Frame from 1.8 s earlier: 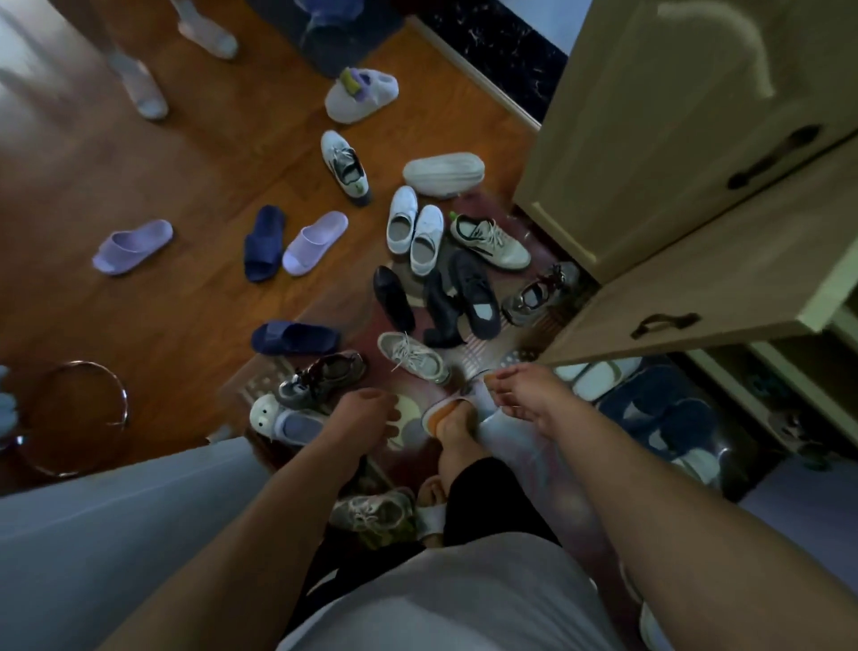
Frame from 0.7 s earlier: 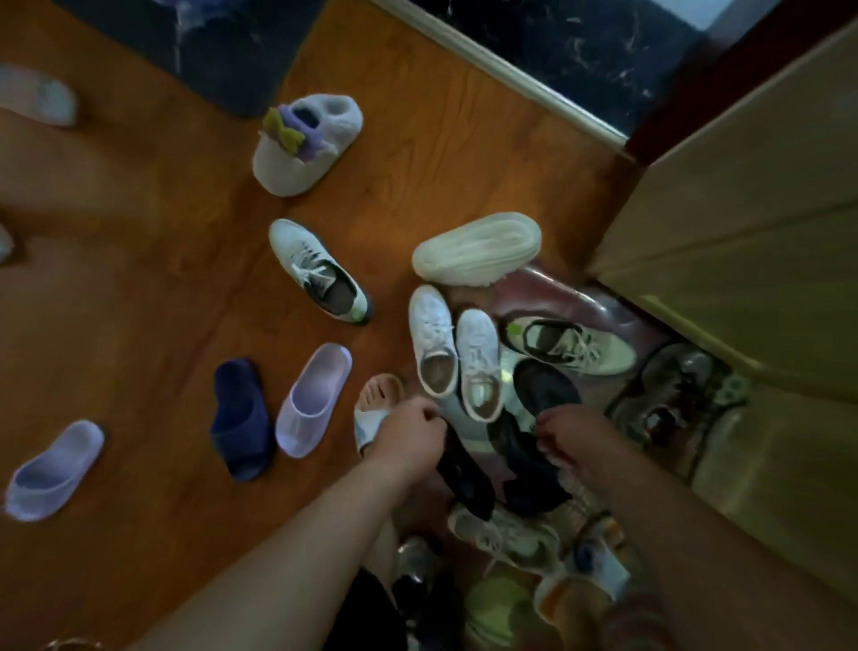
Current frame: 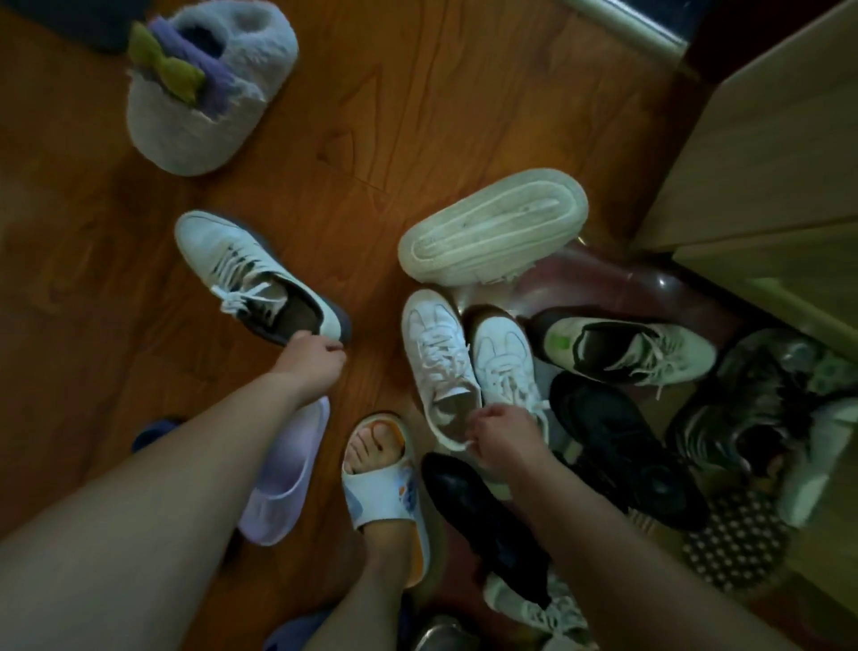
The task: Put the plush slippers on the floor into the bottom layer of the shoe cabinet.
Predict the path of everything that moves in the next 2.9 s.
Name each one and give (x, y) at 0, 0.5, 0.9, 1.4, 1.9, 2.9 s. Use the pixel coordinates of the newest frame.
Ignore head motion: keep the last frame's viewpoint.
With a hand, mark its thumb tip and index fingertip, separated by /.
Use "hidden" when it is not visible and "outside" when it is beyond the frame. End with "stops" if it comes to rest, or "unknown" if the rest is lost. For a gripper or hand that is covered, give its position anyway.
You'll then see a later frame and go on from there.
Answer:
plush slipper with yellow bow: (209, 86) (209, 86) (209, 86) (234, 112) (277, 155) outside
plush slipper with yellow bow: (493, 227) (493, 227) (481, 210) (451, 184) (497, 213) outside
left hand: (340, 351)/(340, 347) (332, 342)/(335, 348) (294, 212)/(287, 179) unknown
right hand: (475, 430)/(465, 430) (525, 283)/(519, 266) (468, 247)/(475, 243) (445, 207)/(451, 206) (492, 240)/(516, 229) outside

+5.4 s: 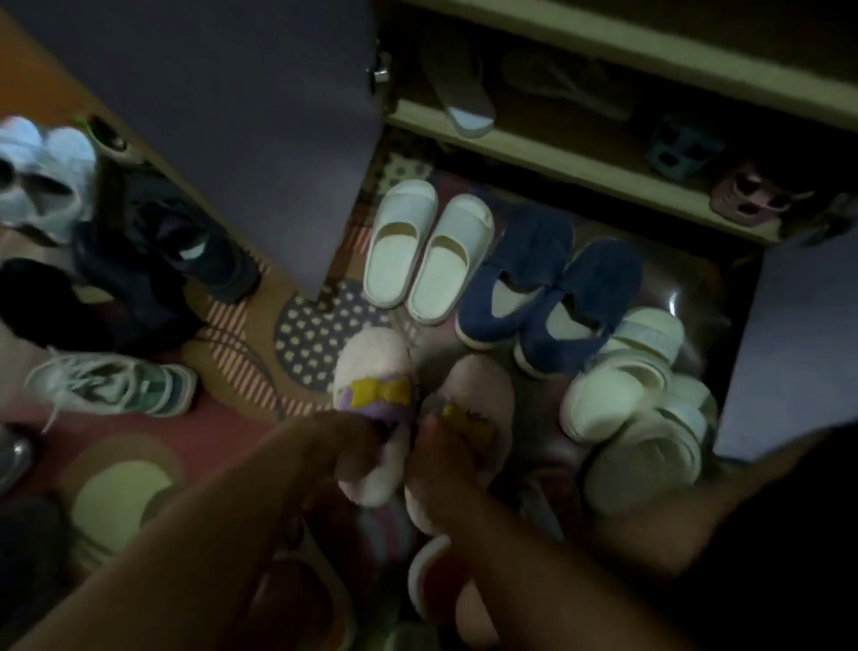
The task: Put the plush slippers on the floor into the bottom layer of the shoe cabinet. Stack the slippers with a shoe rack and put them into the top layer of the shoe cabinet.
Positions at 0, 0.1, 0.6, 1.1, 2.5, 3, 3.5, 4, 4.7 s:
plush slipper with yellow bow: (374, 409) (379, 432) (356, 594) stops
plush slipper with yellow bow: (468, 430) (465, 442) hidden hidden (477, 423) (477, 423) (452, 440) (456, 511) (456, 511)
pink plastic shoe rack: hidden hidden hidden hidden (422, 458) (312, 414) (227, 479) (417, 324) (408, 369)
left hand: (375, 461)/(372, 455) (377, 474)/(375, 460) outside unknown
right hand: (407, 437)/(419, 424) (431, 439)/(432, 427) outside unknown

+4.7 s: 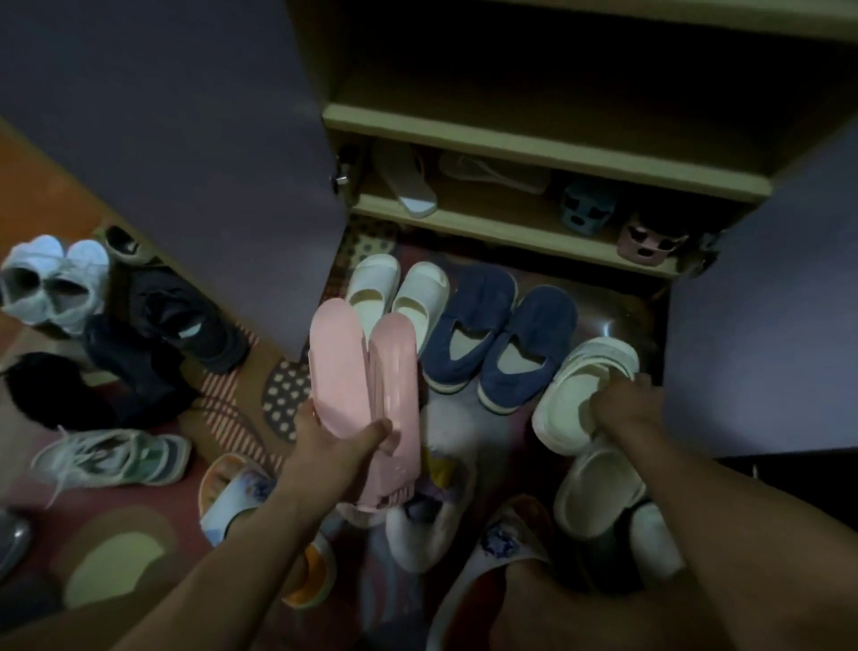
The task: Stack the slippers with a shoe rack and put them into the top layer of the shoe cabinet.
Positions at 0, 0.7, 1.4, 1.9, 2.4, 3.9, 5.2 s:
cream strap sandal: (582, 396) (597, 305) (594, 316) (527, 286) (460, 325) (413, 362) (265, 166)
cream strap sandal: (599, 489) (599, 489) (599, 489) (599, 489) (599, 489) (564, 425) (338, 103)
pink plastic shoe rack: (365, 400) (521, 380) (509, 364) (519, 422) (504, 479) (476, 450) (388, 306)
left hand: (388, 422)/(327, 394) (563, 473)/(482, 388) (539, 458)/(446, 348) (524, 472)/(443, 368) (493, 446)/(462, 383) (472, 398)/(450, 389) (253, 97)/(338, 127)
right hand: (599, 392)/(619, 373) (571, 378)/(561, 337) (576, 397)/(567, 403) (560, 373)/(565, 336) (530, 428)/(543, 372) (605, 441)/(599, 409) (377, 32)/outside

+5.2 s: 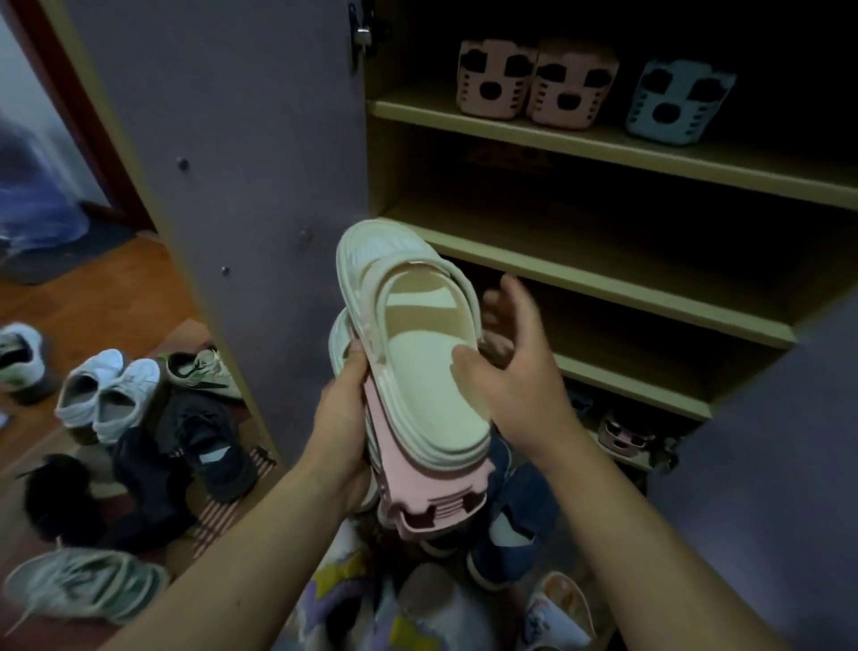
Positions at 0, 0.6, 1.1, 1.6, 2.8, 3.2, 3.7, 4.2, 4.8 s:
cream strap sandal: (343, 356) (348, 336) hidden hidden hidden hidden hidden hidden hidden
cream strap sandal: (413, 346) (410, 348) (430, 306) (415, 279) (449, 86) (460, 61) outside outside outside
pink plastic shoe rack: (426, 483) (421, 507) (436, 456) (419, 381) (425, 244) (443, 207) (449, 100) (447, 96) (463, 107)
pink plastic shoe rack: (492, 79) (492, 79) (492, 79) (477, 71) (593, 78) stops
pink plastic shoe rack: (571, 87) (571, 87) (571, 87) (578, 82) (675, 103) stops
left hand: (367, 341)/(406, 352) (353, 327)/(408, 335) (437, 352)/(419, 325) (413, 314)/(410, 305) (426, 150)/(437, 124) (447, 116)/(461, 127) (444, 39)/outside (436, 51)/(456, 27) (494, 68)/outside
right hand: (452, 343)/(491, 276) (417, 393)/(423, 345) (435, 362)/(438, 313) (456, 100)/(487, 38) (445, 121)/(456, 102) (461, 79)/(486, 77) (470, 7)/(460, 41) outside/(470, 12) outside/(480, 23)

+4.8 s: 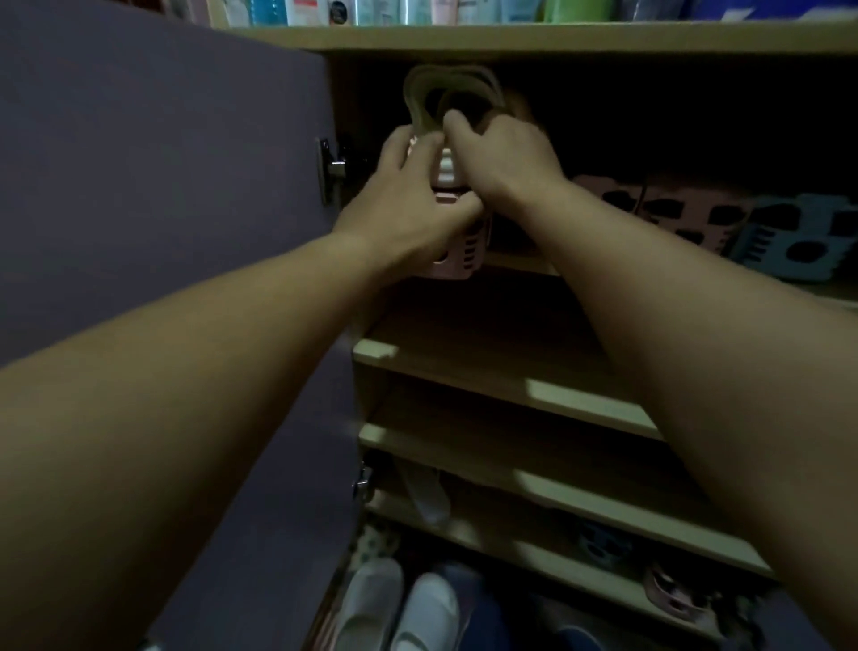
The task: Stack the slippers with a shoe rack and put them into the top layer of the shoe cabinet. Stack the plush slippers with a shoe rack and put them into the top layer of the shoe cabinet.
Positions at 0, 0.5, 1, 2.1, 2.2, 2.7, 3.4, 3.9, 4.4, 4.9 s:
plush slipper with yellow bow: hidden hidden hidden outside outside (411, 624) (423, 640) outside outside outside
pink plastic shoe rack: (453, 239) (430, 214) (442, 188) hidden hidden (424, 223) stops
pink plastic shoe rack: (607, 196) (607, 196) (607, 196) (607, 196) (607, 196) (607, 196) (571, 225) outside outside outside
left hand: (489, 202)/(446, 132) (458, 198)/(422, 173) (440, 220)/(414, 157) outside outside (368, 591)/(376, 611) (390, 604)/(377, 620) outside outside outside
right hand: (454, 114)/(465, 152) (450, 120)/(443, 132) (461, 192)/(450, 202) outside outside (564, 474)/(572, 443) (584, 245)/(607, 200) outside outside outside

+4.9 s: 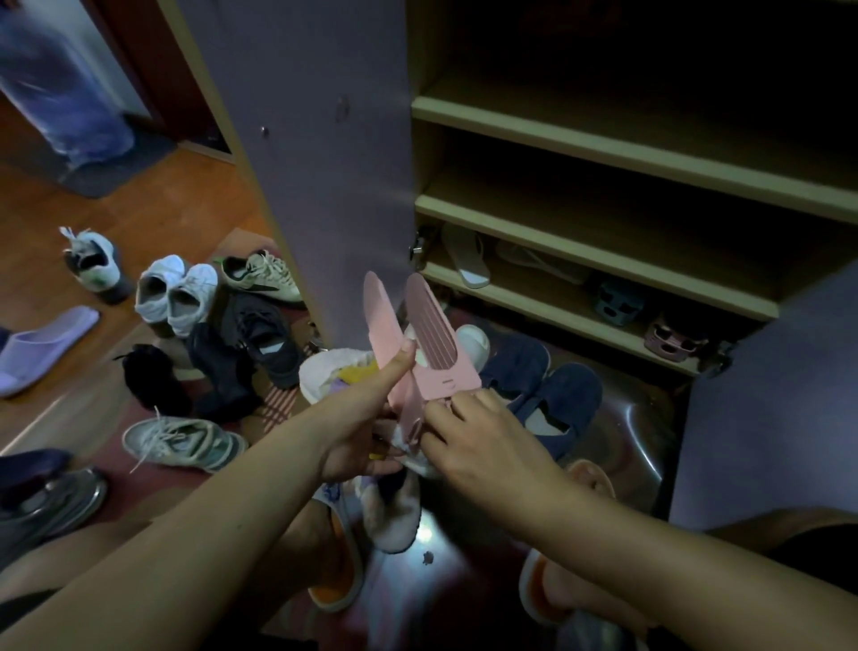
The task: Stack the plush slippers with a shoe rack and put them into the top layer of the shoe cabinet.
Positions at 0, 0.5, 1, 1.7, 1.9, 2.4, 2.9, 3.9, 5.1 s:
plush slipper with yellow bow: (365, 396) (433, 413) (555, 396) (614, 247) (641, 231) (560, 252) (530, 291) (414, 285) (424, 296)
pink plastic shoe rack: (420, 360) (449, 421) (474, 373) (462, 322) (474, 329) (477, 307) (469, 294) (461, 340) (465, 356)
left hand: (421, 345)/(437, 394) (429, 411)/(444, 418) (452, 433)/(422, 394) (481, 393)/(405, 357) (485, 400)/(414, 354) (497, 388)/(417, 338) (492, 375)/(413, 335) (433, 341)/(435, 337) (443, 339)/(439, 302)
right hand: (441, 444)/(439, 440) (516, 426)/(520, 396) (590, 370)/(582, 364) (643, 265)/(675, 244) (668, 260)/(698, 237) (543, 298)/(587, 256) (492, 323)/(521, 289) (501, 313)/(496, 308) (473, 339)/(473, 319)

